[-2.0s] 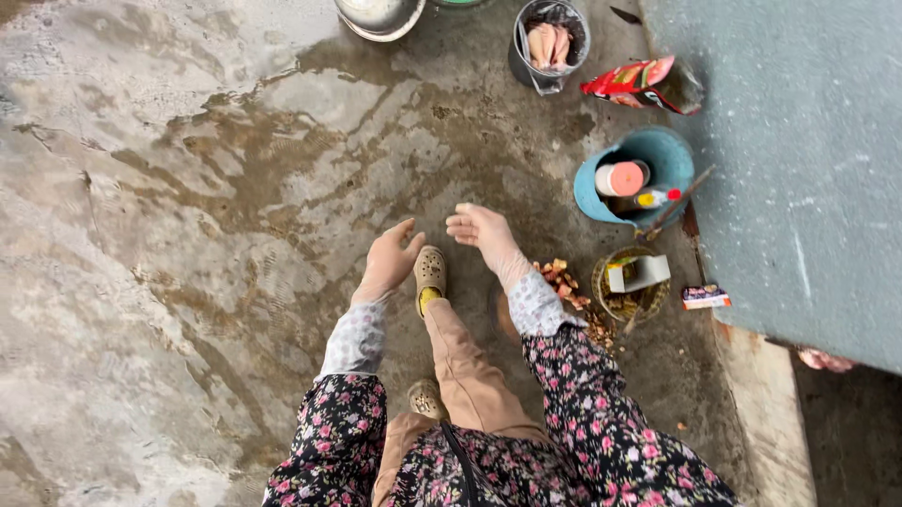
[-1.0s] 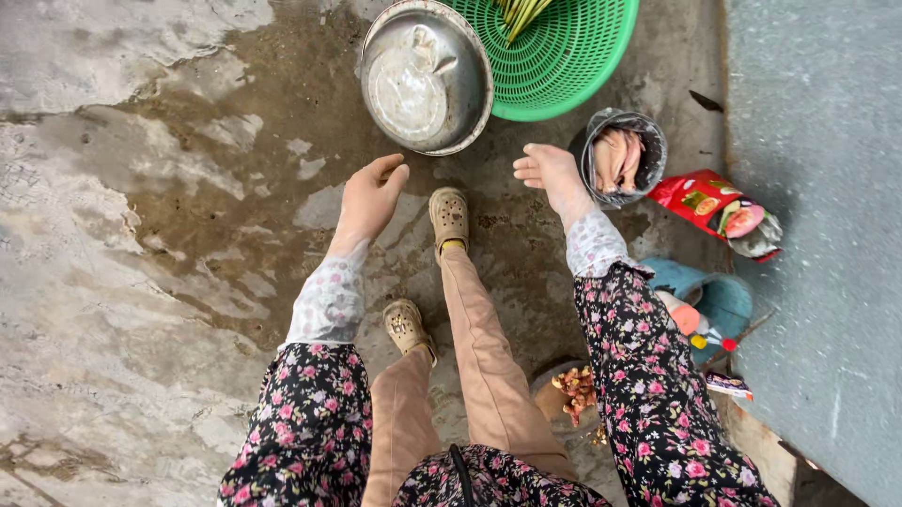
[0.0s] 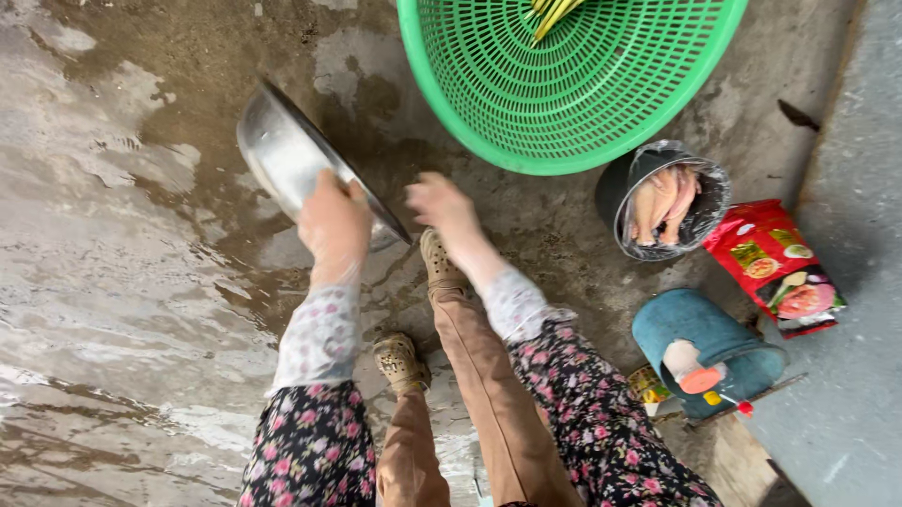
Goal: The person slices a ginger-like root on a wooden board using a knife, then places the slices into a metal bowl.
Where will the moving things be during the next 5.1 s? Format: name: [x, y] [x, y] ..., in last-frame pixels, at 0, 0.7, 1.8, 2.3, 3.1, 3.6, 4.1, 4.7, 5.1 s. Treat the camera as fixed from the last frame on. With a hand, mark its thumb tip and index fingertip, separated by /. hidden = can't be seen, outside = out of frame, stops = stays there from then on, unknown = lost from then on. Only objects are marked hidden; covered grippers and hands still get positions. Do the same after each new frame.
dented metal bowl: [313, 162] [396, 103] [405, 157] [466, 185] [505, 239] [533, 268] [458, 282] [466, 232] [448, 227]
green plastic colander with lemongrass: [567, 63] [585, 108] [621, 227] stops
light blue plastic stool: hidden hidden [704, 370] [704, 370] [574, 417] [618, 427] stops
left hand: [356, 176]/[339, 188] [356, 172]/[344, 182] [361, 190]/[361, 196] [417, 215]/[415, 220] [475, 250]/[475, 255] [477, 305]/[478, 305] [411, 309]/[409, 312] [424, 275]/[423, 274] [425, 267]/[411, 261]
right hand: [434, 192]/[430, 178] [550, 201]/[539, 205] [542, 274]/[538, 280] [540, 319]/[534, 325] [509, 373]/[518, 367] [513, 368]/[515, 362] [728, 354]/[721, 339] [748, 350]/[750, 336] [741, 299]/[734, 297]

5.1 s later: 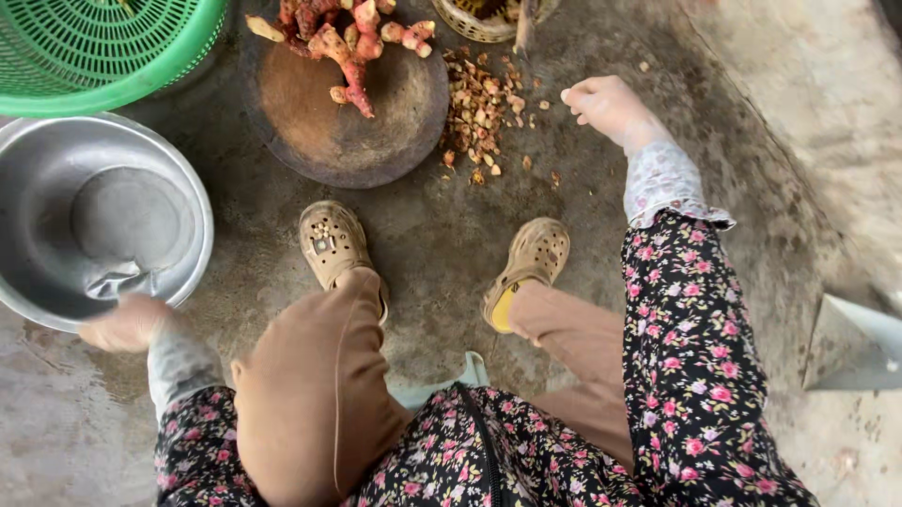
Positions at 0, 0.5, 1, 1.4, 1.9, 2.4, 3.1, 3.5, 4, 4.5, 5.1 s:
dented metal bowl: [99, 223] [109, 238] stops
dark-bladed knife: [526, 21] [551, 17] [495, 47] [348, 124] [362, 145] [351, 145] [358, 148] [352, 140] [342, 140] [345, 121] [340, 126]
branched reddish galangal root: [348, 62] [349, 79] [295, 126] [305, 134] [312, 140] [308, 144] [308, 152] [312, 148] [298, 149] [301, 138] [303, 134]
left hand: [126, 287]/[105, 289] [382, 123]/[345, 118] [322, 163]/[319, 170] [326, 166]/[317, 171] [352, 178]/[317, 153] [331, 166]/[300, 156] [330, 169]/[317, 166] [337, 170]/[326, 164] [323, 172]/[309, 159] [343, 166]/[328, 150] [345, 165]/[328, 151]
right hand: [566, 93]/[567, 98] [536, 58]/[571, 25] [505, 118]/[503, 114] [399, 184]/[400, 151] [388, 184]/[401, 174] [389, 187]/[403, 180] [383, 182]/[397, 176] [378, 182]/[394, 176] [380, 180]/[398, 175] [384, 173]/[396, 166] [380, 173]/[396, 165]

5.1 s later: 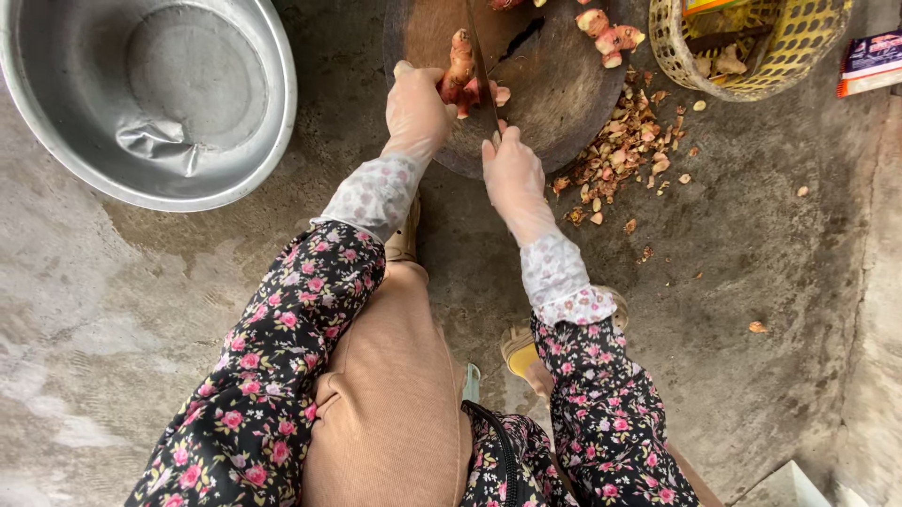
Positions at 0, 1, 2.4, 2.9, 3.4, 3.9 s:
dark-bladed knife: [482, 73] [499, 89] [477, 67] [475, 99] [481, 101] [469, 102]
branched reddish galangal root: [461, 79] [443, 88] [445, 84] [446, 89] [440, 87] [440, 94]
left hand: [453, 111]/[444, 84] [447, 118]/[419, 99] [452, 120]/[419, 100] [453, 121]/[424, 103] [439, 127]/[422, 105] [441, 133]/[425, 112]
right hand: [484, 143]/[503, 142] [495, 151]/[509, 152] [482, 131]/[507, 129] [473, 154]/[493, 156] [472, 140]/[490, 140] [459, 147]/[477, 152]

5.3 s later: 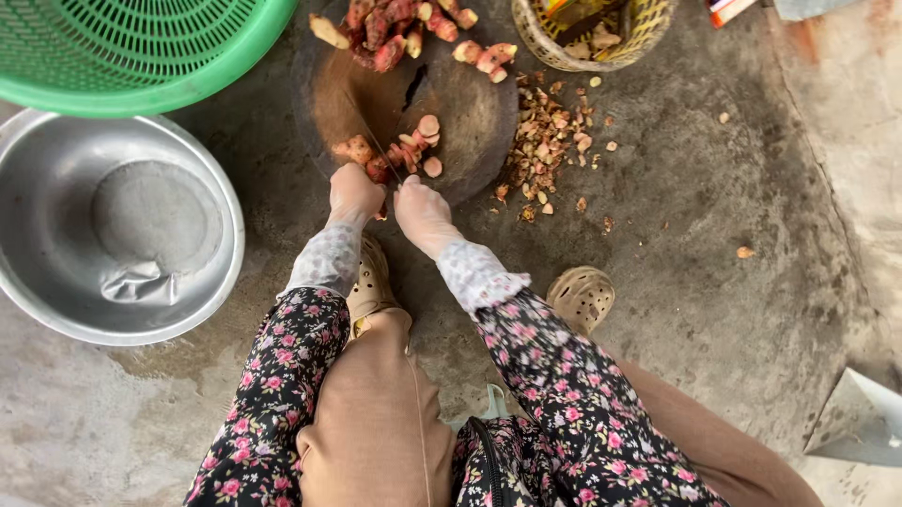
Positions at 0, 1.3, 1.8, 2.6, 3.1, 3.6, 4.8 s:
dark-bladed knife: [378, 144] [406, 141] [405, 135] [387, 127] [384, 128] [391, 137] [382, 139]
branched reddish galangal root: [365, 158] [383, 158] [380, 161] [376, 164] [371, 155] stops
left hand: [380, 185]/[366, 184] [375, 163]/[344, 166] [375, 161]/[348, 164] [370, 161]/[344, 163] [368, 160]/[343, 169] stops
right hand: [398, 194]/[414, 193] [419, 176]/[437, 166] [420, 169]/[436, 161] [407, 174]/[424, 171] [410, 180]/[432, 163] [403, 175]/[423, 174] [398, 179]/[416, 179]

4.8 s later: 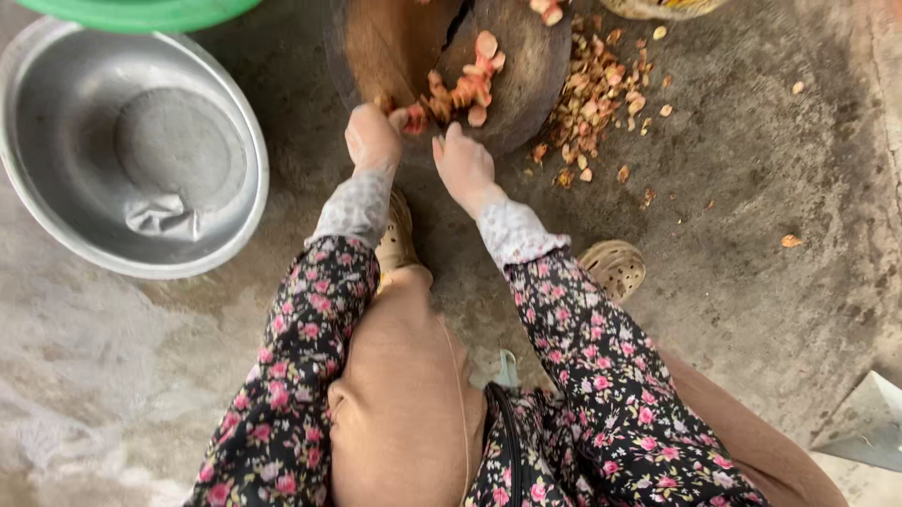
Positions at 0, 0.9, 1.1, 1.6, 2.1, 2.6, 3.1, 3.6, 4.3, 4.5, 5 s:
dark-bladed knife: [421, 96] [434, 107] [433, 101] [423, 106] [413, 99] [419, 95] [431, 111] [432, 123] [418, 115] [418, 109] [414, 108]
left hand: [405, 119]/[382, 127] [395, 125]/[377, 117] [402, 128]/[383, 126] [403, 131]/[384, 129] [399, 136]/[388, 140] [410, 114]/[405, 131] [407, 135]/[394, 134] [413, 137]/[398, 134] [404, 154]/[403, 143] [403, 141]/[391, 131] [408, 148]/[401, 136]
right hand: [435, 140]/[453, 142] [442, 150]/[459, 154] [444, 149]/[464, 149] [434, 144]/[452, 147] [430, 151]/[448, 156] [433, 144]/[453, 150] [444, 155]/[465, 158] [438, 158]/[455, 164] [431, 154]/[450, 162] [437, 161]/[455, 172] [430, 164]/[448, 166]

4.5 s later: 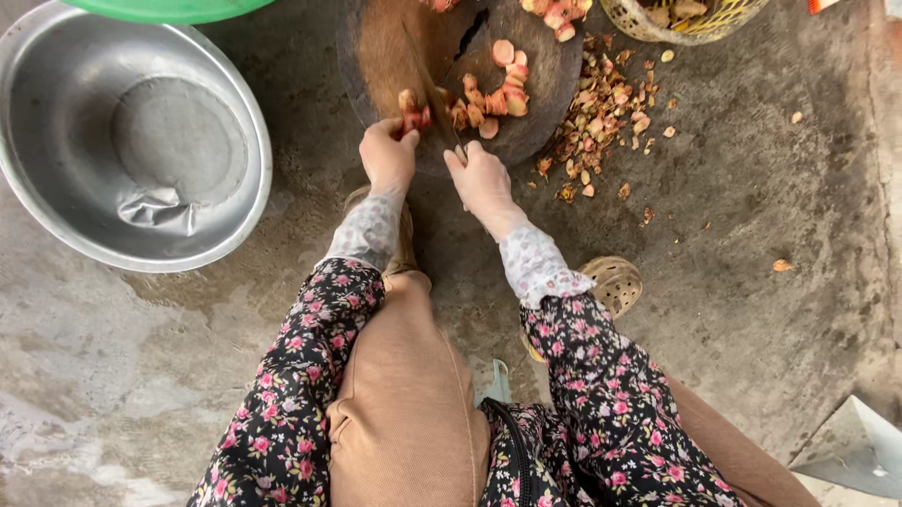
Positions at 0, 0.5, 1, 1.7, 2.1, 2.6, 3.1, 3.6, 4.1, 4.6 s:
dark-bladed knife: [433, 99] [427, 97] [435, 93] [421, 89] [427, 116] [431, 95] [431, 111] [419, 76] [417, 94] [403, 93]
left hand: [414, 130]/[401, 119] [417, 138]/[411, 125] [413, 134]/[405, 117] [411, 137]/[406, 118] [403, 124]/[406, 109] [405, 135]/[397, 122] [408, 123]/[406, 119] [407, 124]/[402, 109] [407, 122]/[404, 119] [401, 110]/[402, 103]
right hand: [448, 154]/[464, 167] [439, 156]/[457, 159] [453, 149]/[473, 161] [444, 146]/[463, 152] [448, 158]/[470, 160] [450, 150]/[468, 162] [439, 142]/[458, 145] [446, 130]/[466, 137] [445, 148]/[468, 150] [428, 135]/[446, 138]

